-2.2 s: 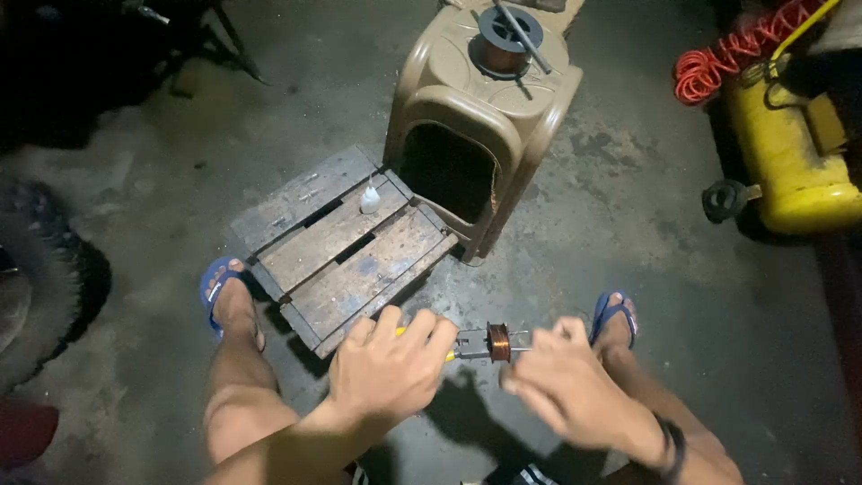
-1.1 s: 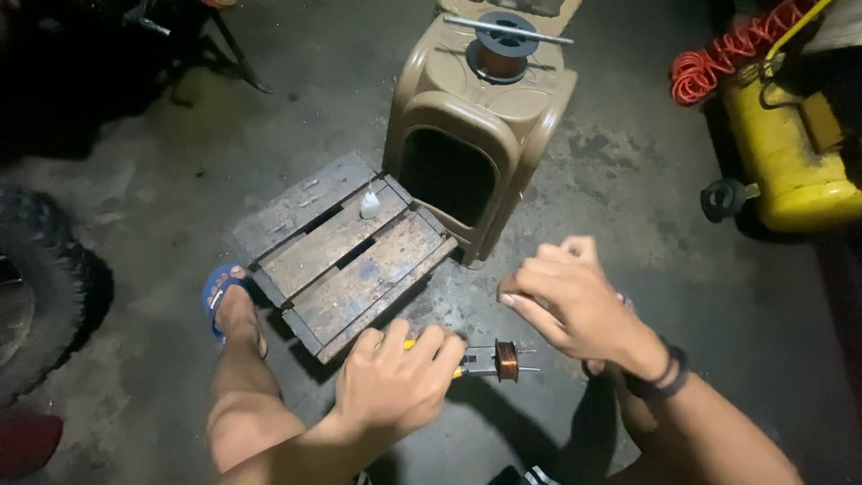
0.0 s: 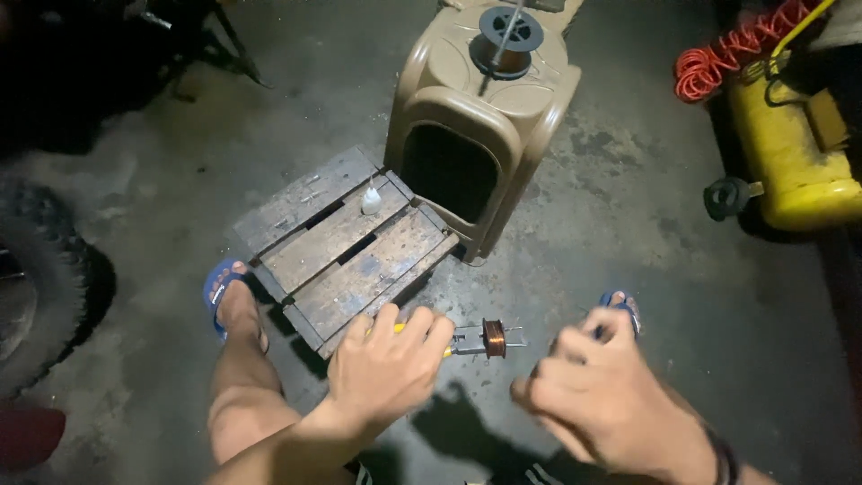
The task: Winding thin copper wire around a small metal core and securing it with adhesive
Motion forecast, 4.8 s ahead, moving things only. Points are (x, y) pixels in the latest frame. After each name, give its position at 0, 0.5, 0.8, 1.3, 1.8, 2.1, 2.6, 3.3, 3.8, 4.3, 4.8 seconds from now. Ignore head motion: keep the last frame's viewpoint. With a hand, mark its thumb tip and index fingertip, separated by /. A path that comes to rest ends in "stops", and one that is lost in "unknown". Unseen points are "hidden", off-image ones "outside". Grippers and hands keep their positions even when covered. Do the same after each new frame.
small core wound with copper wire: (493, 338) (487, 332) (501, 346) (497, 338) (498, 340) (500, 347) (499, 338) (496, 336) (496, 332) (504, 351) (504, 352)
left hand: (416, 327)/(422, 340) (409, 318)/(415, 334) (421, 330)/(428, 348) (420, 327)/(425, 338) (422, 323)/(425, 339) (430, 332)/(429, 346) (416, 328)/(425, 344) (417, 325)/(426, 340) (408, 328)/(426, 341) (427, 337)/(434, 353) (433, 337)/(435, 354)
right hand: (525, 395)/(526, 404) (500, 366)/(510, 379) (547, 322)/(527, 340) (523, 394)/(519, 398) (504, 351)/(514, 365) (546, 336)/(529, 356) (518, 387)/(523, 396) (547, 354)/(529, 377) (516, 382)/(522, 391) (509, 307)/(514, 315) (539, 308)/(525, 332)

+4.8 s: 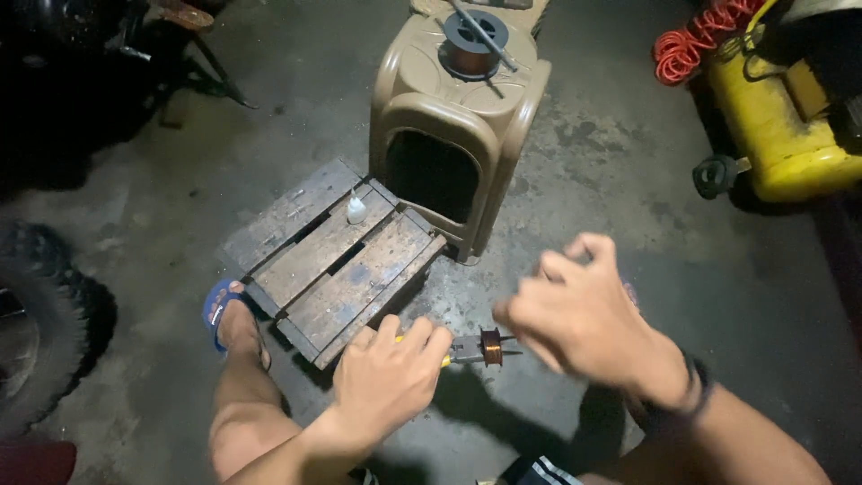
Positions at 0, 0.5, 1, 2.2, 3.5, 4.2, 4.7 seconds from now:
yellow-handled pliers: (450, 349) (434, 337) (437, 336) (439, 326) (444, 362) (454, 364) (455, 360)
small core wound with copper wire: (490, 348) (474, 330) (476, 328) (472, 311) (477, 352) (486, 357) (492, 358)
left hand: (420, 339)/(423, 355) (403, 339)/(409, 343) (421, 339)/(414, 342) (451, 343)/(426, 346) (440, 377)/(424, 379) (443, 356)/(431, 370) (436, 351)/(432, 364)
right hand: (516, 300)/(506, 326) (504, 353)/(506, 363) (512, 369)/(511, 370) (495, 338)/(493, 346) (498, 333)/(508, 343) (490, 334)/(487, 344) (503, 332)/(498, 341)

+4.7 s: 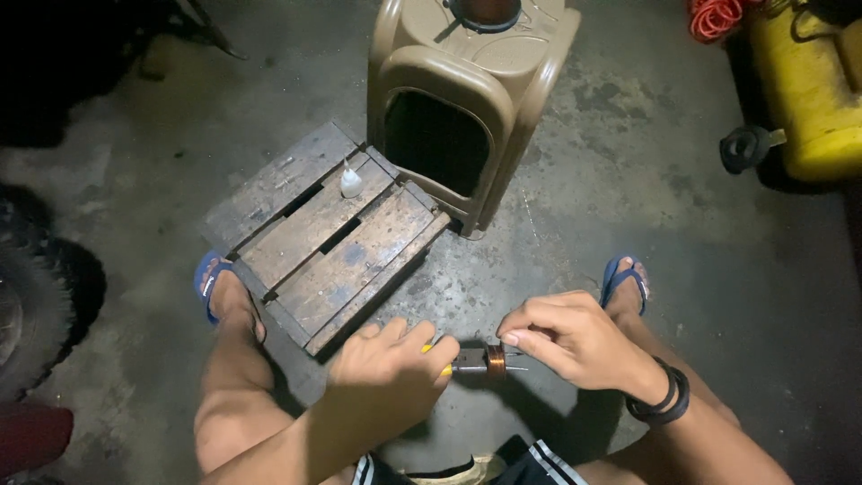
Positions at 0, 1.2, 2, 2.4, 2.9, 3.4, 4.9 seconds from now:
yellow-handled pliers: (455, 361) (460, 370) (458, 363) (449, 333) (439, 311) (435, 304) (457, 347)
small core wound with copper wire: (496, 361) (502, 382) (503, 365) (492, 329) (477, 300) (470, 290) (498, 342)
left hand: (435, 351)/(430, 365) (460, 349)/(435, 365) (448, 338)/(436, 348) (455, 336)/(432, 322) (448, 322)/(431, 304) (445, 318)/(418, 305) (439, 363)/(431, 345)
right hand: (509, 334)/(504, 340) (520, 362)/(510, 365) (515, 336)/(507, 346) (511, 321)/(500, 323) (500, 322)/(494, 322) (498, 335)/(498, 334) (528, 320)/(519, 319)

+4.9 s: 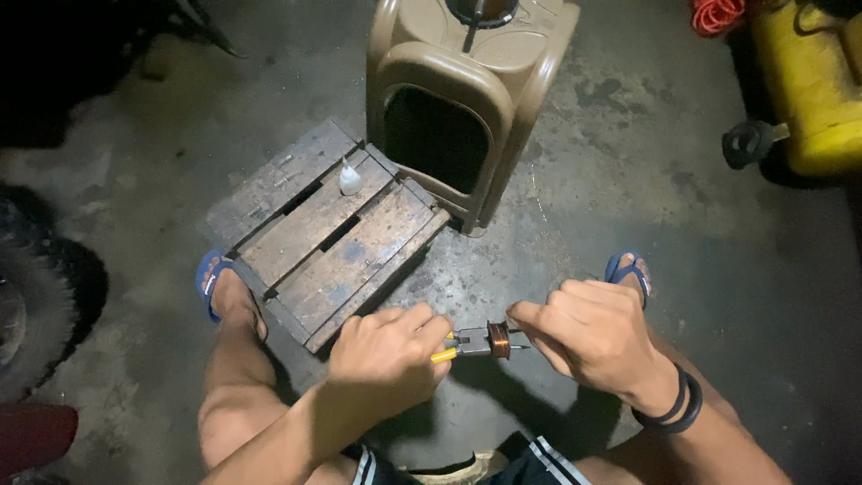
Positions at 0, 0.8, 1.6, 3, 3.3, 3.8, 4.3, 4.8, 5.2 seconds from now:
yellow-handled pliers: (457, 345) (448, 328) (452, 337) (466, 354) (469, 363) (459, 328) (462, 350) (463, 334) (466, 348)
small core wound with copper wire: (498, 339) (491, 321) (495, 330) (511, 350) (515, 360) (500, 321) (507, 347) (505, 327) (510, 344)
left hand: (439, 360)/(431, 342) (431, 325)/(432, 322) (437, 338)/(427, 331) (456, 362)/(442, 342) (446, 343)/(446, 347) (448, 332)/(437, 311) (450, 353)/(442, 332) (447, 341)/(439, 323) (455, 341)/(442, 334)
right hand: (527, 317)/(518, 316) (505, 337)/(516, 344) (523, 339)/(533, 343) (528, 310)/(534, 315) (517, 318)/(514, 319) (528, 382)/(544, 395) (517, 310)/(514, 312) (530, 378)/(527, 375) (541, 348)/(544, 347)

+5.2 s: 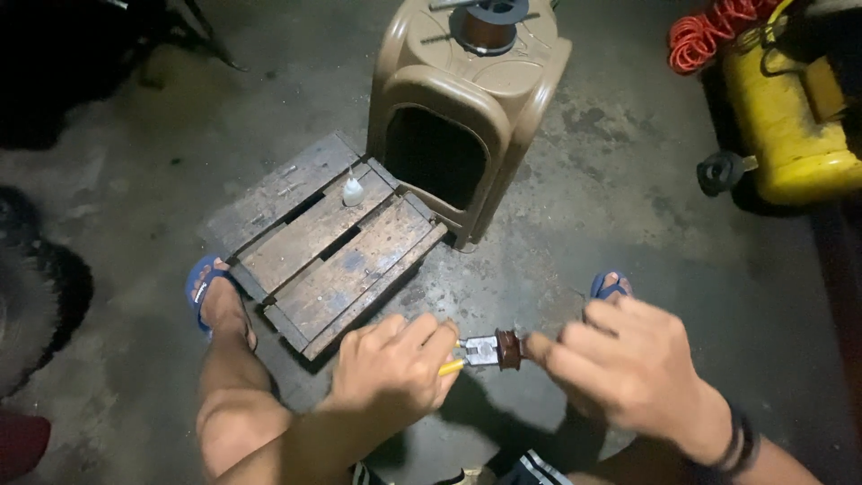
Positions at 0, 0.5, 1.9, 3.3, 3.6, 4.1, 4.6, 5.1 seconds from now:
left hand: (455, 346)/(442, 339) (447, 342)/(441, 322) (443, 337)/(441, 329) (443, 341)/(437, 350) (444, 336)/(436, 340) (423, 352)/(431, 357) (441, 359)/(435, 361) (452, 363)/(451, 357)
right hand: (541, 350)/(543, 349) (517, 380)/(518, 383) (514, 388)/(521, 391) (522, 395)/(523, 399) (531, 417)/(529, 408) (549, 367)/(536, 367) (543, 332)/(540, 340) (507, 326)/(505, 330)

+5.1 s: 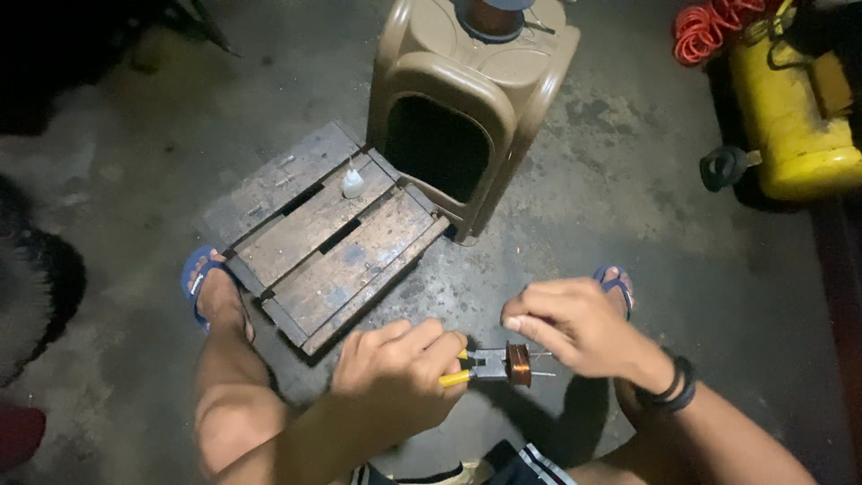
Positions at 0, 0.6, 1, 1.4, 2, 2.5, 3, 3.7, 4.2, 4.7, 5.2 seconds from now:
yellow-handled pliers: (473, 365) (452, 329) (453, 336) (454, 338) (459, 352) (465, 356) (459, 335) (457, 344) (457, 351) (459, 351) (464, 361)
small core wound with copper wire: (519, 364) (495, 322) (497, 328) (497, 330) (503, 347) (512, 354) (502, 327) (500, 336) (501, 344) (502, 346) (507, 357)
left hand: (454, 361)/(453, 356) (443, 341)/(432, 327) (440, 336)/(431, 334) (437, 339)/(427, 343) (433, 359)/(426, 362) (446, 351)/(439, 355) (446, 336)/(437, 332) (443, 346)/(430, 346) (429, 355)/(423, 359) (431, 353)/(423, 358) (439, 356)/(423, 367)
right hand: (510, 324)/(508, 327) (519, 371)/(531, 380) (526, 379)/(538, 390) (542, 376)/(535, 374) (528, 315)/(535, 332) (510, 328)/(503, 336) (517, 363)/(527, 369) (540, 361)/(532, 360) (531, 325)/(534, 337) (536, 329)/(522, 328) (510, 316)/(510, 318)

